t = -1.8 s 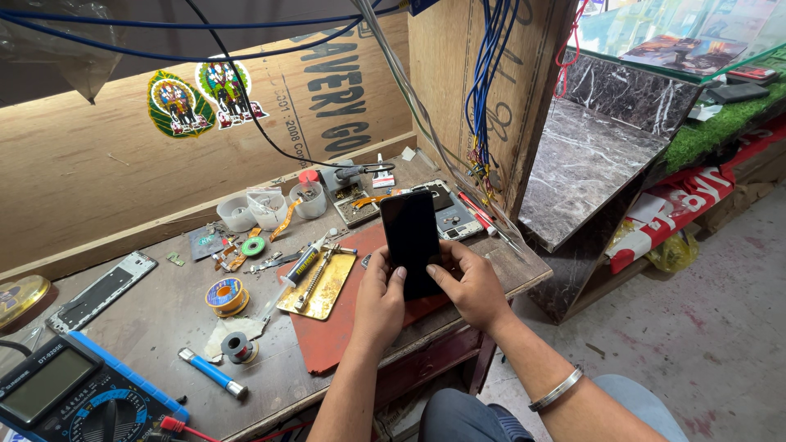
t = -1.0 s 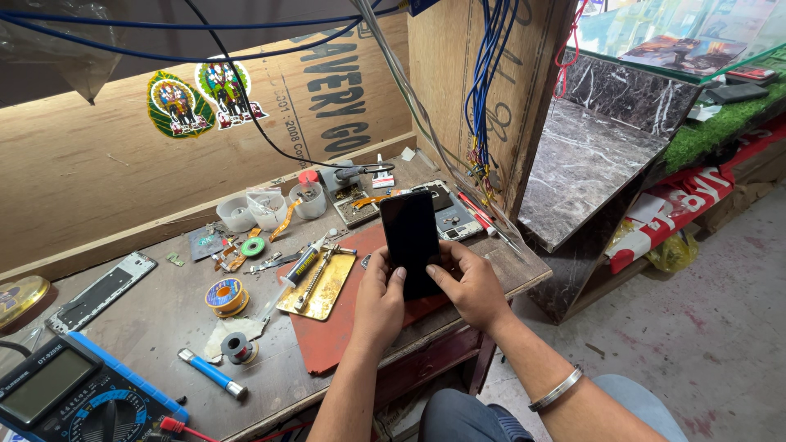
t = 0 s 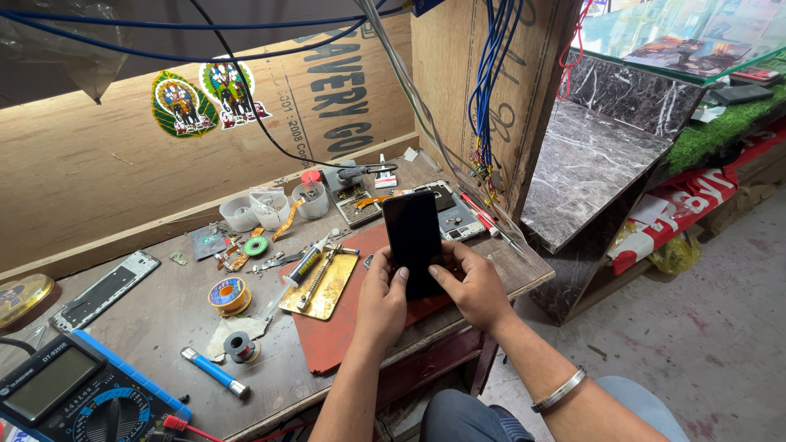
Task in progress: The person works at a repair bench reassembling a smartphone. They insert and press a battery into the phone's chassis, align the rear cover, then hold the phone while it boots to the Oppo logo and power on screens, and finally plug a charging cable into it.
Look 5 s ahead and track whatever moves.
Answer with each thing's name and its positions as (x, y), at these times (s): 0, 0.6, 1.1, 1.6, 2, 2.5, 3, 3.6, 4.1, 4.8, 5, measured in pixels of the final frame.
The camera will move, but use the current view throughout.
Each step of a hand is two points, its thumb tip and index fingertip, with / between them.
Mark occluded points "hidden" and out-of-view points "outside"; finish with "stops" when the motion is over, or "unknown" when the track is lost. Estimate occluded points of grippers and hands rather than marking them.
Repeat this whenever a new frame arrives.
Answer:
black Oppo smartphone: (414, 243) (412, 245) (408, 249) (401, 252) (394, 255) (387, 255) (388, 254) (386, 249) (397, 239) (363, 253) (360, 256)
left hand: (405, 269)/(407, 249) (404, 270)/(407, 250) (398, 274)/(401, 253) (391, 275)/(391, 254) (388, 280)/(384, 256) (386, 278)/(380, 261) (388, 273)/(384, 258) (389, 263)/(385, 243) (416, 280)/(375, 236) (341, 266)/(369, 246) (336, 266)/(369, 248)
right hand: (433, 269)/(429, 250) (432, 271)/(429, 253) (427, 275)/(424, 258) (419, 273)/(413, 262) (415, 274)/(408, 258) (411, 274)/(404, 256) (410, 274)/(403, 258) (408, 273)/(405, 260) (410, 272)/(413, 255) (407, 283)/(400, 270) (407, 284)/(401, 272)

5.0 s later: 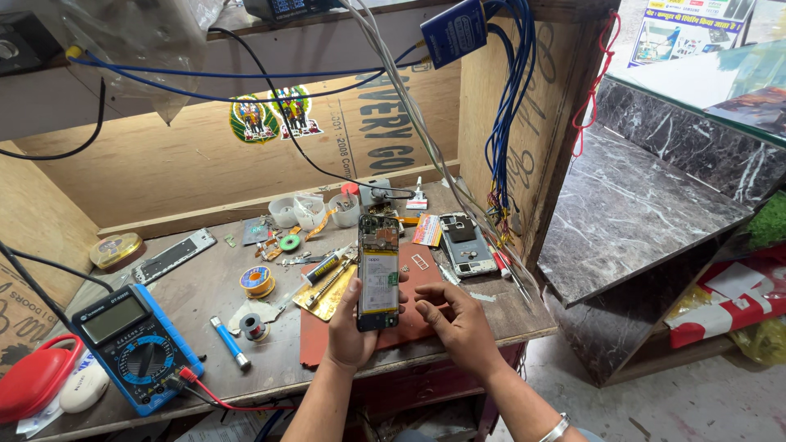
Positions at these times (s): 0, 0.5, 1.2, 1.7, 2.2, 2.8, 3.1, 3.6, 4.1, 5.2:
black Oppo smartphone: (378, 271) (382, 283) (398, 273) (398, 274) (399, 275) (403, 272) (405, 271) (398, 269) (389, 273) (388, 268)
white charging cable: hidden hidden (547, 309) (555, 314) (577, 349) (587, 402) (564, 416) (465, 340) (424, 312) (423, 319)
left hand: (354, 277)/(390, 266) (388, 297)/(380, 258) (405, 290)/(390, 270) (403, 292)/(392, 275) (404, 293)/(394, 274) (411, 302)/(392, 273) (414, 301)/(396, 272) (411, 285)/(395, 248) (402, 275)/(398, 255) (403, 283)/(387, 263)
right hand: (419, 306)/(419, 295) (473, 345)/(463, 338) (545, 317)/(546, 303) (558, 321)/(559, 321) (596, 393)/(603, 390) (684, 373)/(674, 353) (641, 340)/(634, 305) (466, 344)/(463, 334) (426, 318)/(426, 310) (424, 324)/(422, 326)

